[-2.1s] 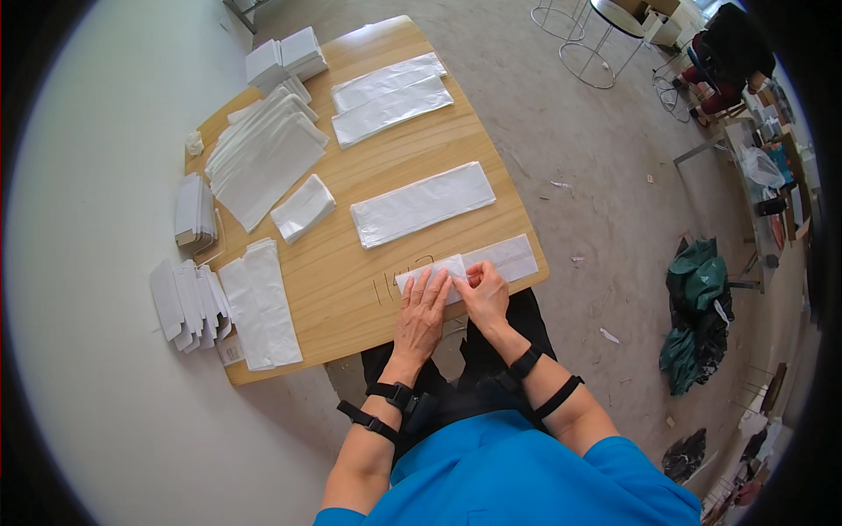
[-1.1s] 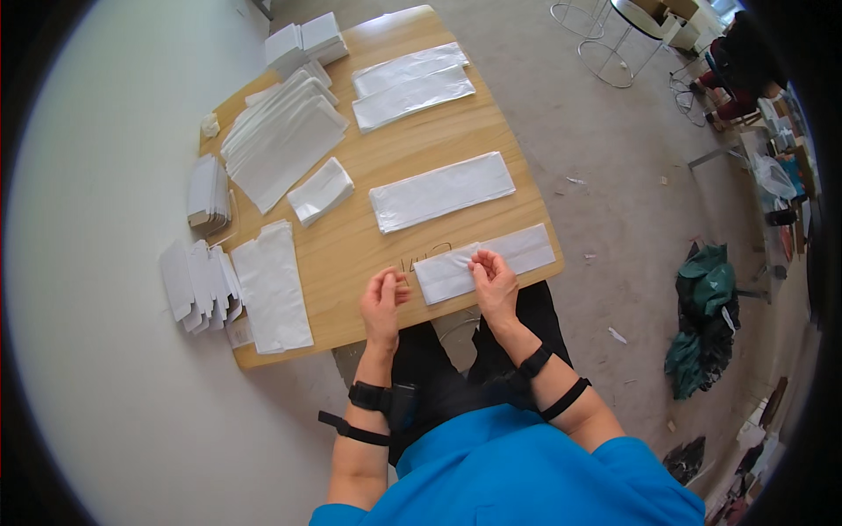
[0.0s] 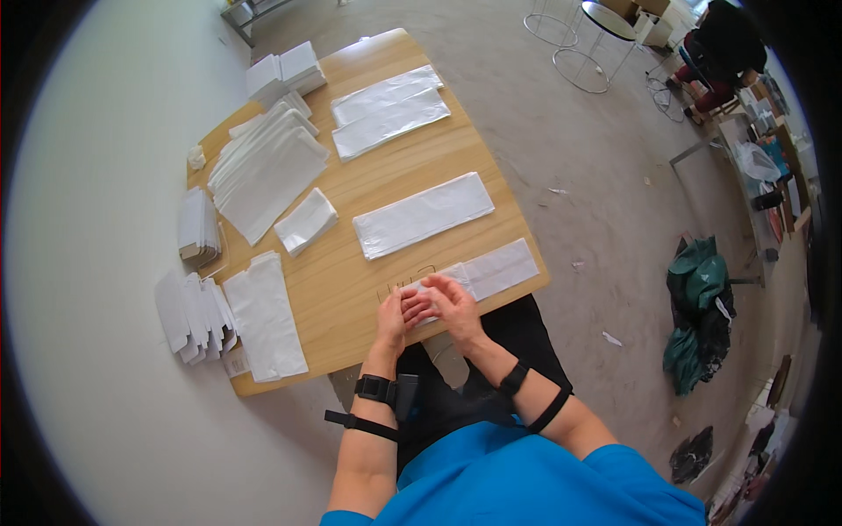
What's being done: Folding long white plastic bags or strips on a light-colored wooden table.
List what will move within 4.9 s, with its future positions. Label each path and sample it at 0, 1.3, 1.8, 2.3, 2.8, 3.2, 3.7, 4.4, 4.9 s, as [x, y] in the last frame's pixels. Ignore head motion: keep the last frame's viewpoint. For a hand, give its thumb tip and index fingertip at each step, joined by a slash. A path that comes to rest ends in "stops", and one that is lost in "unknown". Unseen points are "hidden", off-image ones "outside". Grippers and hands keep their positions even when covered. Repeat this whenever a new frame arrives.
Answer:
folded white plastic bag: [437, 288] [435, 294] [435, 293] [446, 293] [408, 305] [437, 296] [435, 293] [424, 292] [416, 291]
left hand: [394, 286]/[414, 292] [473, 298]/[459, 292] [466, 296]/[460, 293] [395, 303]/[397, 305] [348, 329]/[351, 326] [420, 318]/[426, 310] [451, 337]/[432, 290] unknown
right hand: [442, 286]/[439, 278] [492, 275]/[489, 270] [489, 280]/[489, 276] [488, 281]/[487, 278] [474, 299]/[472, 294] [485, 297]/[484, 292] [488, 298]/[497, 266] [469, 300]/[475, 260] [394, 234]/[402, 227]

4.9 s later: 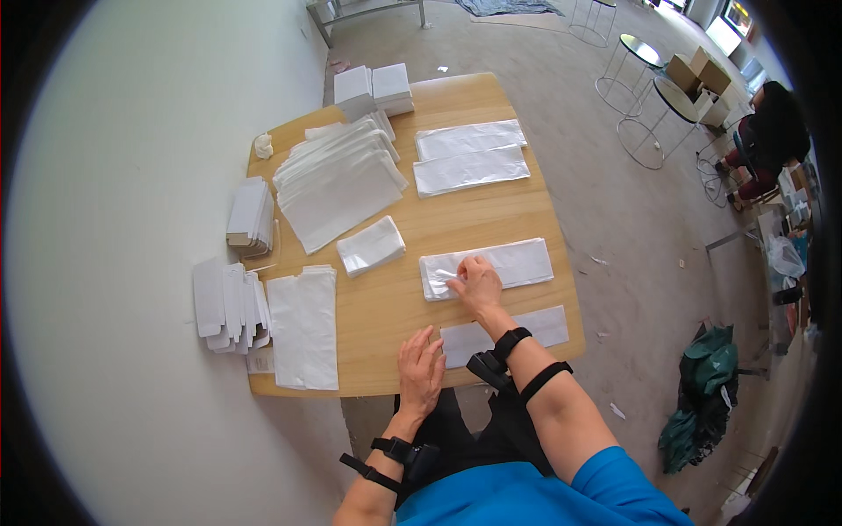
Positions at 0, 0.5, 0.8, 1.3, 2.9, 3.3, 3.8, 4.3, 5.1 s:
long white plastic bag: [487, 267] [490, 268] [497, 266] [437, 374] [439, 343] stops
left hand: [446, 356]/[441, 338] [444, 267]/[430, 276] [437, 277]/[438, 277] [370, 382]/[377, 381] [379, 343]/[378, 348] [378, 343]/[379, 346] [374, 341]/[369, 342] [485, 341]/[484, 335] [488, 349]/[488, 342]
right hand: [454, 278]/[463, 272] [460, 274]/[466, 274] [471, 291]/[455, 294] [507, 352]/[496, 348] [499, 334]/[509, 334] [505, 334]/[509, 334] [504, 333]/[508, 334] [504, 332]/[511, 333] [504, 349]/[507, 336]

